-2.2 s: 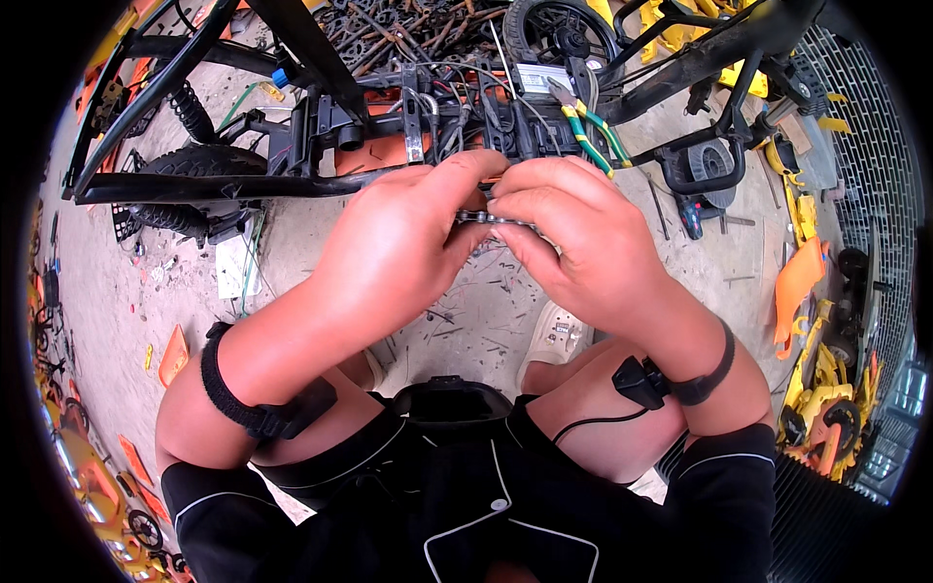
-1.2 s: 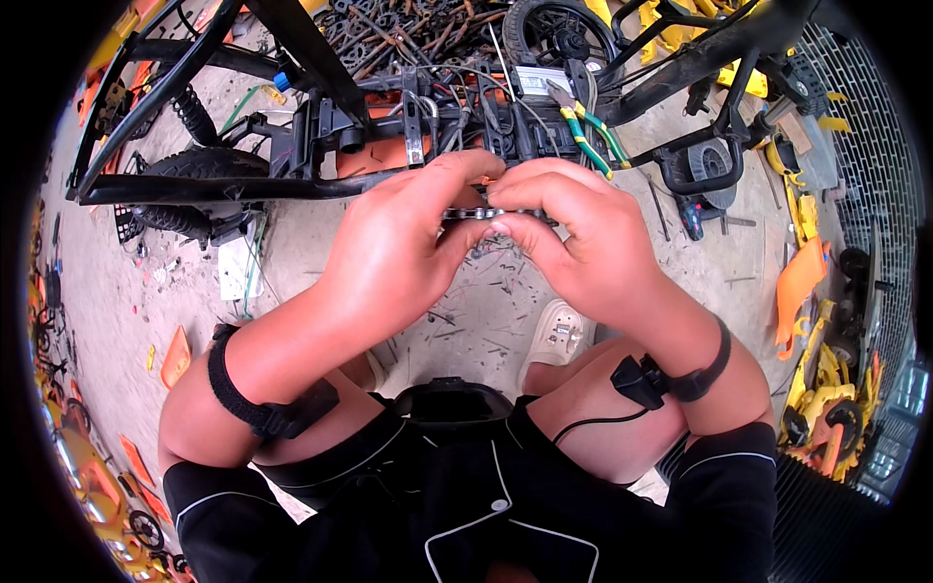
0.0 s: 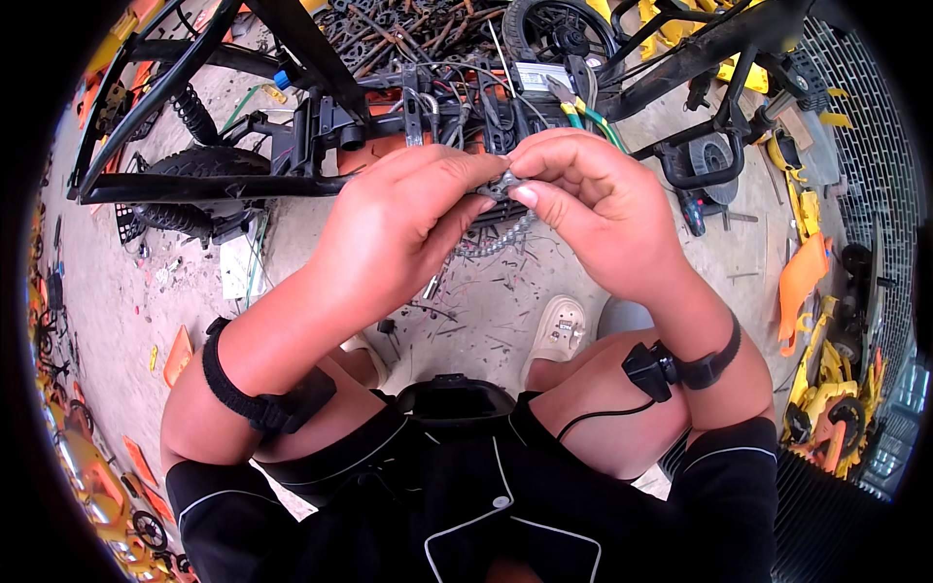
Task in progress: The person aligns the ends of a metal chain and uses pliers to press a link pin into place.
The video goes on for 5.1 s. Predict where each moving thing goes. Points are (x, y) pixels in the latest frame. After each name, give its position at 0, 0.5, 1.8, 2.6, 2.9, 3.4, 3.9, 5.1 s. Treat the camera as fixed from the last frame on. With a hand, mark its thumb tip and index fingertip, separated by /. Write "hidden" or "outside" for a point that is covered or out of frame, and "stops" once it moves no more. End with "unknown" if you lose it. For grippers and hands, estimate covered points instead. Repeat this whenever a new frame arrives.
silver metal roller chain: (499, 188) (506, 177) (472, 203) (482, 192) (487, 191) (487, 196) (475, 197) (467, 200)
left hand: (476, 207)/(499, 167) (484, 199)/(492, 163) (468, 221)/(459, 172) (464, 209)/(465, 157) (466, 205)/(469, 156) (475, 212)/(477, 171) (468, 212)/(467, 177) (463, 221)/(450, 183)
right hand: (524, 195)/(520, 176) (527, 194)/(522, 157) (496, 225)/(493, 180) (503, 213)/(498, 173) (513, 205)/(509, 170) (518, 211)/(513, 179) (503, 207)/(502, 186) (493, 219)/(487, 188)

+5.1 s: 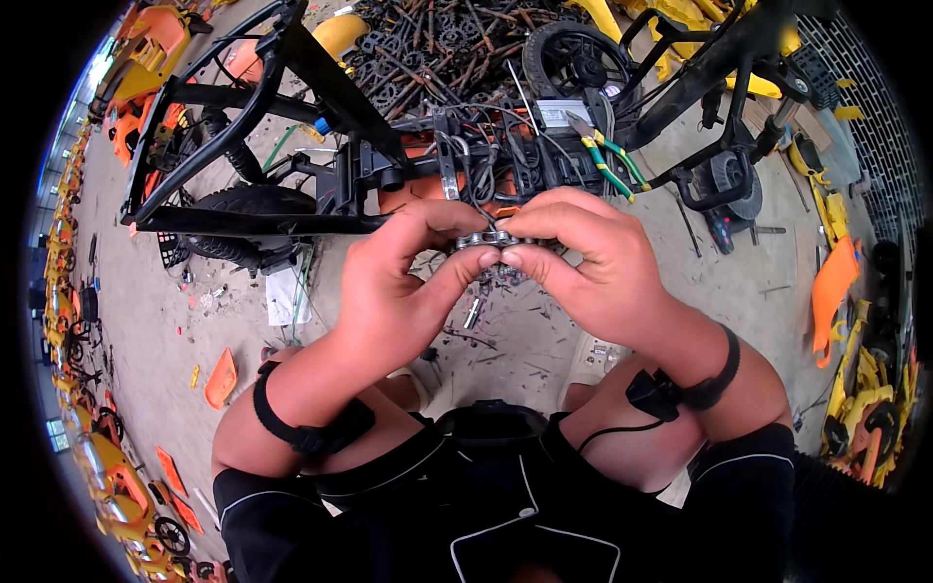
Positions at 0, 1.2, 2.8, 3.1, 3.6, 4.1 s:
silver metal roller chain: (493, 239) (488, 252) (490, 258) (492, 266) (497, 239) (494, 234)
left hand: (491, 257)/(478, 225) (483, 269)/(478, 224) (488, 283)/(486, 213) (489, 290)/(496, 222) (489, 270)/(487, 246) (492, 258)/(489, 239)
right hand: (516, 254)/(509, 229) (521, 259)/(511, 246) (503, 272)/(495, 248) (507, 280)/(500, 259) (511, 254)/(509, 234) (509, 244)/(505, 223)

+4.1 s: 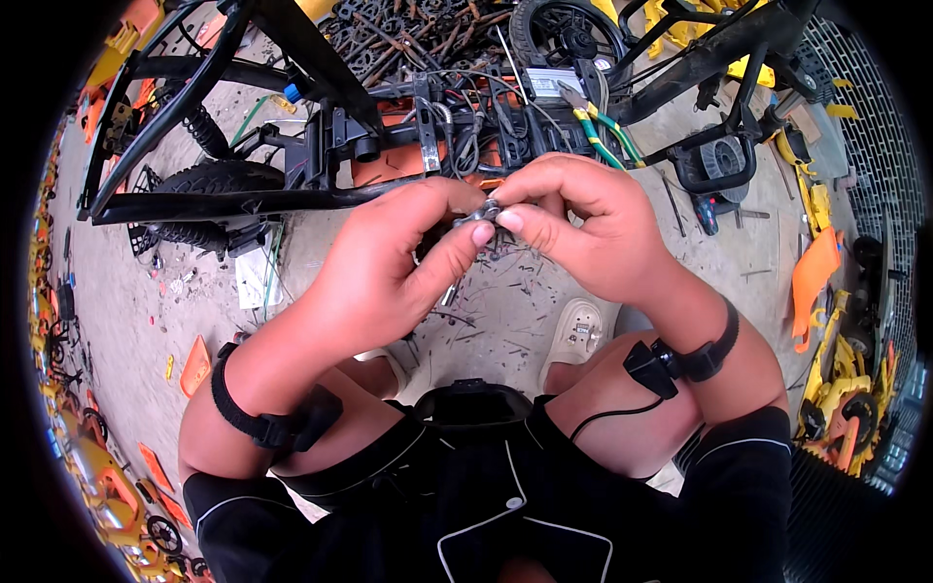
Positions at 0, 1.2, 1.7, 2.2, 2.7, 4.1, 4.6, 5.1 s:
silver metal roller chain: (488, 213) (490, 228) (491, 232) (479, 222) (474, 229) (469, 141) (473, 157) (483, 161)
pliers with green and yellow handles: (592, 121) (592, 121) (592, 121) (592, 121) (592, 121) (648, 18) (569, 200) (537, 214)
left hand: (487, 240)/(483, 218) (469, 239)/(482, 213) (474, 245)/(485, 219) (473, 240)/(474, 211) (486, 247)/(475, 224) (463, 164)/(469, 161) (484, 180)/(483, 153) (491, 179)/(484, 152)
right hand: (506, 225)/(501, 200) (500, 251)/(506, 224) (506, 239)/(512, 228) (498, 241)/(497, 216) (497, 223)/(496, 212) (649, 85)/(579, 47) (546, 297)/(516, 228) (547, 327)/(524, 234)

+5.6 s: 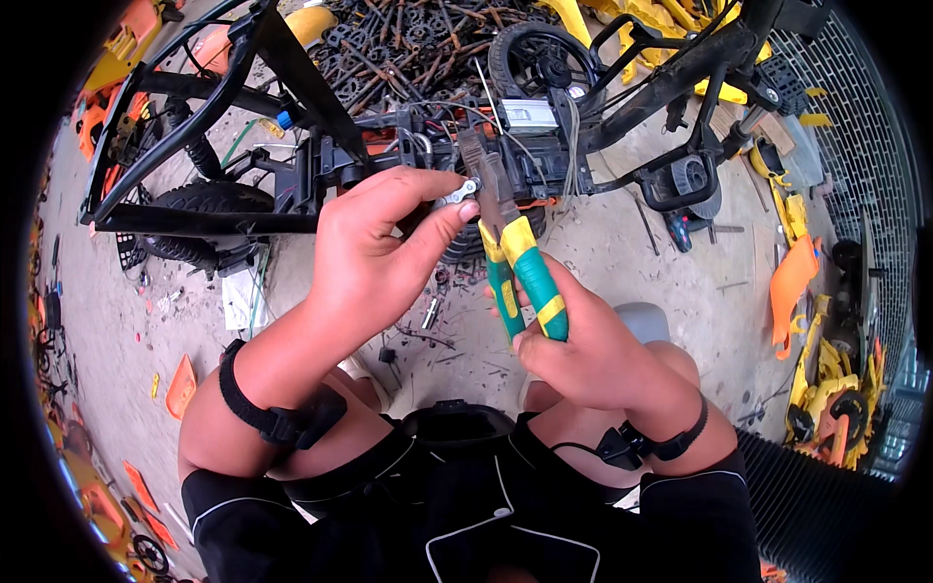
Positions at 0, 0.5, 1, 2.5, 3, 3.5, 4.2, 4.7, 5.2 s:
silver metal roller chain: (461, 192) (448, 203) (448, 205) (449, 213) (442, 239) (437, 263) (433, 276) (428, 278) (434, 262)
pliers with green and yellow handles: (507, 242) (498, 244) (501, 247) (508, 257) (506, 275) (501, 291) (502, 299) (498, 299) (496, 289)
left hand: (463, 214)/(455, 186) (455, 219)/(445, 196) (454, 222)/(443, 197) (440, 225)/(438, 233) (442, 253)/(428, 251) (435, 278)/(417, 276) (435, 294)/(414, 286) (422, 300)/(400, 290) (439, 277)/(423, 253)
right hand: (526, 339)/(505, 258) (519, 337)/(504, 257) (508, 333)/(504, 248) (522, 353)/(482, 270) (518, 371)/(471, 287) (516, 379)/(467, 303) (513, 386)/(463, 300) (505, 381)/(452, 297) (512, 352)/(474, 245)

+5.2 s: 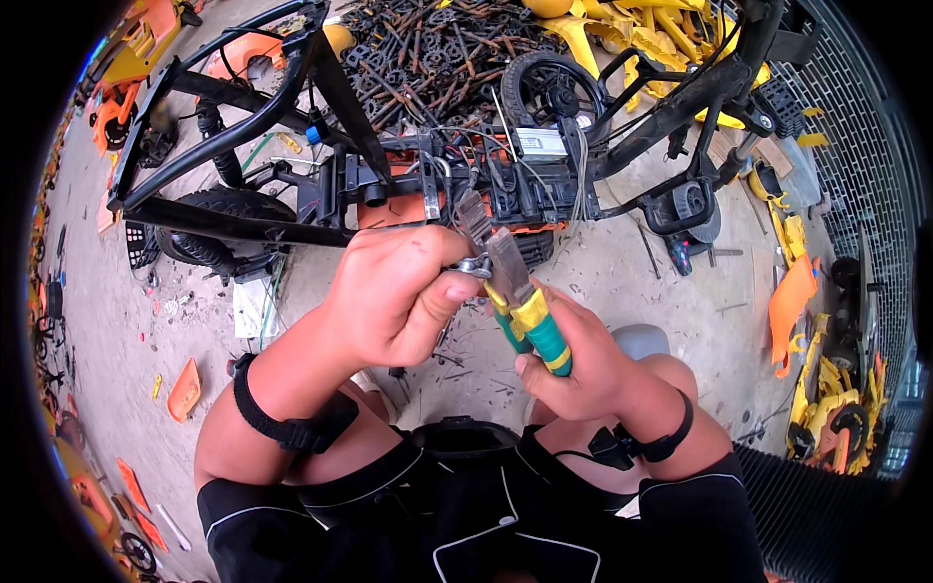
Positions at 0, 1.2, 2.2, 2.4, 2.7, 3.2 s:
silver metal roller chain: (474, 268) (479, 227) (474, 214) (472, 216) (479, 222) (477, 224)
pliers with green and yellow handles: (518, 299) (518, 263) stops
left hand: (480, 280)/(463, 261) (477, 243)/(474, 221) (473, 233)/(467, 221) (467, 232)/(468, 219) (477, 244)/(471, 231) (488, 242)/(469, 230)
right hand: (531, 355)/(504, 257) (522, 353)/(510, 279) (519, 347)/(509, 265) (520, 345)/(510, 260) (520, 341)/(515, 257) (510, 345)/(513, 265)

